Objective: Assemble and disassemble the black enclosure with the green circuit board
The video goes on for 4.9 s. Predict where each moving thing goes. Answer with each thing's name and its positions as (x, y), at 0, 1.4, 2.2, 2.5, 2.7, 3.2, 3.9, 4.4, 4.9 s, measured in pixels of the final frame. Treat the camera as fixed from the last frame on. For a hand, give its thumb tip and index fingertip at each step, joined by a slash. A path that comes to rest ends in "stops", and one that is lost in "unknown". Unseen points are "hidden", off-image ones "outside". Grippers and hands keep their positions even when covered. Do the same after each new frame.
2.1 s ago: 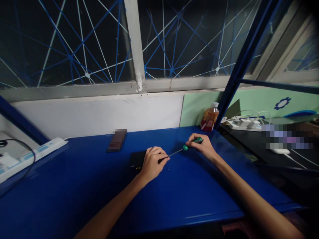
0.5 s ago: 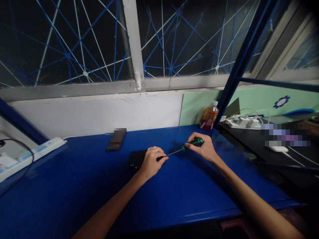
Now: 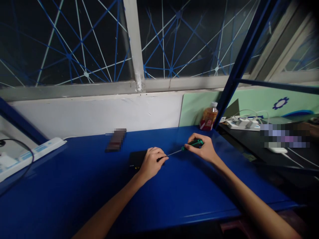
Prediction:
black enclosure: (143, 159) (150, 152) stops
left hand: (168, 158)/(168, 161) (161, 157)/(159, 143) stops
right hand: (185, 145)/(190, 146) (187, 142)/(191, 144) (191, 143)/(190, 139) (189, 139)/(191, 139) (190, 138)/(190, 137) (189, 139)/(190, 133) (187, 140)/(189, 132) (187, 140)/(189, 134) (188, 140)/(191, 131)

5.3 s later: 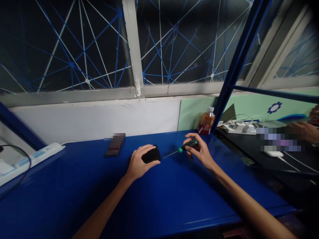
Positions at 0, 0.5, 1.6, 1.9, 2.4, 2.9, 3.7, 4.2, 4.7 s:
left hand: (159, 162)/(157, 148) (159, 163)/(157, 149) (159, 162)/(158, 151) (160, 162)/(159, 151) (158, 162)/(158, 151) (159, 163)/(158, 152) (157, 159)/(155, 149) (156, 159)/(155, 150) (156, 163)/(155, 155)
right hand: (186, 145)/(187, 138) (184, 148)/(188, 142) (185, 148)/(184, 138) (185, 147)/(185, 139) (184, 150)/(185, 138) (182, 149)/(184, 141) (183, 149)/(186, 140) (181, 147)/(186, 147) (180, 150)/(185, 151)

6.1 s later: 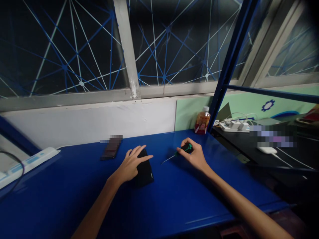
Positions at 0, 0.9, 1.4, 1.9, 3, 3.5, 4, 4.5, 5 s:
left hand: (131, 164)/(151, 155) (150, 181)/(154, 158) (158, 167)/(159, 163) (157, 166)/(158, 167) (154, 172)/(155, 148) stops
right hand: (178, 148)/(183, 149) (177, 148)/(182, 149) (177, 147)/(182, 148) (176, 148)/(181, 149) (179, 146)/(184, 145) (178, 146)/(183, 145) (180, 145)/(182, 142) stops

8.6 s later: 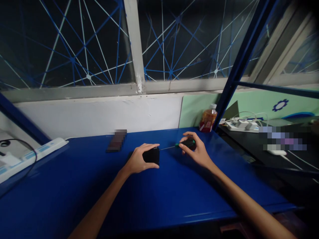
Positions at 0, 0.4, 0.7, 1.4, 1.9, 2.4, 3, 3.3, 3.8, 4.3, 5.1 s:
black enclosure: (149, 156) (148, 157) (147, 158) (144, 159) (142, 159) (143, 159) (143, 158) (144, 160) (149, 153) stops
green and black screwdriver: (181, 144) (180, 145) (183, 147) (183, 151) (183, 148) (184, 147) (182, 148) (183, 148) (185, 144) (184, 146) (184, 147)
left hand: (159, 167)/(160, 145) (160, 168)/(161, 146) (160, 170)/(161, 149) (161, 169)/(163, 152) (166, 167)/(166, 163) (164, 162)/(164, 163) (165, 163)/(163, 164) (161, 173)/(164, 148) (158, 161)/(159, 141) stops
right hand: (181, 145)/(184, 137) (180, 146)/(185, 136) (181, 144)/(187, 140) (181, 145)/(185, 144) (181, 143)/(187, 142) (183, 141)/(188, 139) (182, 143)/(186, 140) (182, 143)/(186, 139) (186, 139)/(191, 137) (185, 142)/(189, 138) (189, 143)/(189, 135)

